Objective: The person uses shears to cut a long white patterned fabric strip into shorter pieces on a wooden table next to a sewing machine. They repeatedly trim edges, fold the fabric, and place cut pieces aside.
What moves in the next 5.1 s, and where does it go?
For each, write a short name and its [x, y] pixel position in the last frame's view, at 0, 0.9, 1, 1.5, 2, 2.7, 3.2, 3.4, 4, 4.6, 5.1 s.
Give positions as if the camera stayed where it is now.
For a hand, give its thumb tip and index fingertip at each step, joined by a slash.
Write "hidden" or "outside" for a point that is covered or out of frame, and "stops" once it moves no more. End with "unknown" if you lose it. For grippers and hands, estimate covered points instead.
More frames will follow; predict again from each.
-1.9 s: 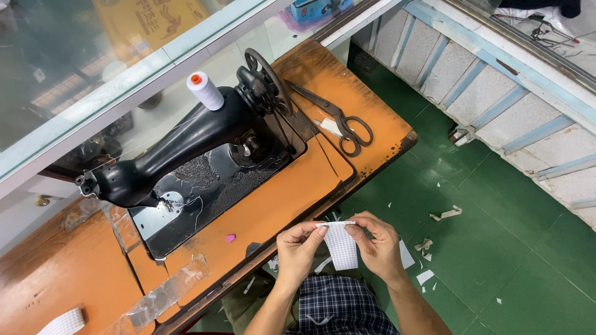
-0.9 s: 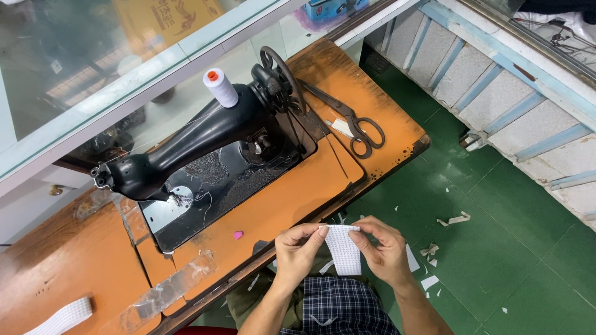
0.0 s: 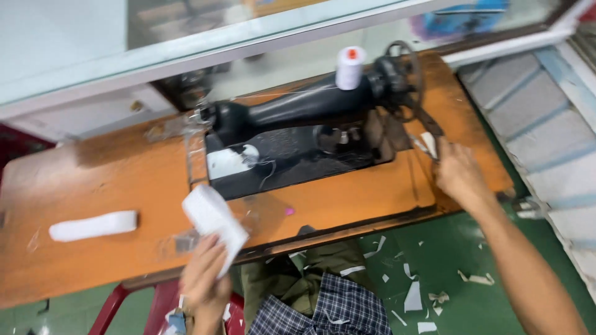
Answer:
white patterned fabric strip: [215, 223] [236, 220] [235, 219] [238, 220] [238, 220] [237, 220] [236, 221] [230, 220] [351, 249] [345, 259] [339, 257]
large dark metal shears: [435, 131] [347, 271] [324, 268] [299, 261] [298, 259] [299, 259] [322, 260] [358, 261] [458, 158] [437, 140] [437, 140]
left hand: [233, 261]/[228, 254] [258, 243]/[258, 240] [256, 244]/[257, 240] [259, 246]/[258, 241] [259, 245]/[258, 241] [258, 244]/[257, 240] [257, 246]/[258, 242] [247, 257]/[253, 245] [339, 225]/[345, 229] [321, 231]/[328, 234] [326, 248]/[329, 241]
right hand: [442, 166]/[442, 142] [384, 305]/[384, 300] [359, 304]/[360, 296] [328, 293]/[331, 280] [320, 289]/[330, 274] [314, 285]/[327, 286] [341, 280]/[342, 286] [374, 291]/[369, 290] [445, 183]/[463, 177] [410, 189]/[414, 182] [341, 250]/[339, 245]

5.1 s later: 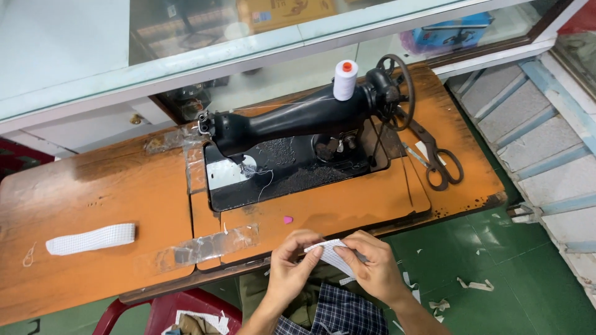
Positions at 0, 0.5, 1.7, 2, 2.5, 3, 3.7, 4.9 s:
white patterned fabric strip: [335, 258] [336, 267] [286, 270] [291, 267] [296, 269] [293, 272] [310, 291] [261, 271]
small pink tailor's chalk: [288, 220] [288, 220] [301, 236] [305, 241] [307, 236] [291, 253] [304, 259] [324, 210]
left hand: [322, 249]/[325, 242] [328, 250]/[333, 250] [263, 256]/[266, 253] [272, 251]/[276, 256] [280, 251]/[283, 255] [285, 256]/[289, 255] [299, 277]/[298, 276] [231, 276]/[236, 273]
right hand: [337, 250]/[335, 246] [335, 255]/[333, 255] [288, 225]/[289, 222] [310, 240]/[301, 237] [313, 239]/[304, 229] [295, 261]/[294, 250] [309, 261]/[305, 258] [278, 278]/[271, 249]

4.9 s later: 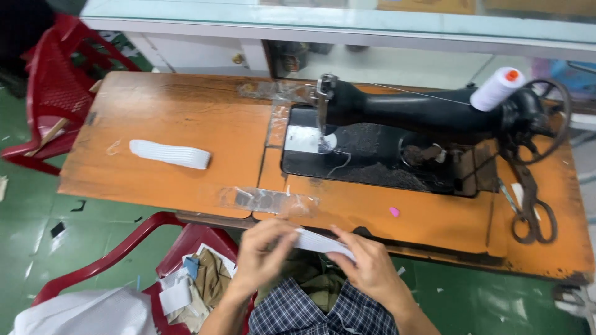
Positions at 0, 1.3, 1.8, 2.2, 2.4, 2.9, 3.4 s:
white patterned fabric strip: [320, 244] [271, 255] [314, 253] [333, 265] [334, 271] [323, 270] [119, 124]
small pink tailor's chalk: [394, 212] [394, 212] [390, 210] [343, 258] [330, 265] [322, 268] [345, 224]
left hand: [296, 236]/[301, 236] [266, 258]/[268, 258] [310, 251]/[314, 254] [333, 260]/[337, 263] [333, 262]/[335, 273] [331, 269]/[333, 279] [147, 165]/[161, 158]
right hand: [329, 256]/[332, 227] [282, 256]/[284, 209] [391, 213]/[398, 201] [350, 261]/[346, 256] [335, 269]/[334, 263] [330, 272]/[324, 268] [352, 231]/[346, 224]

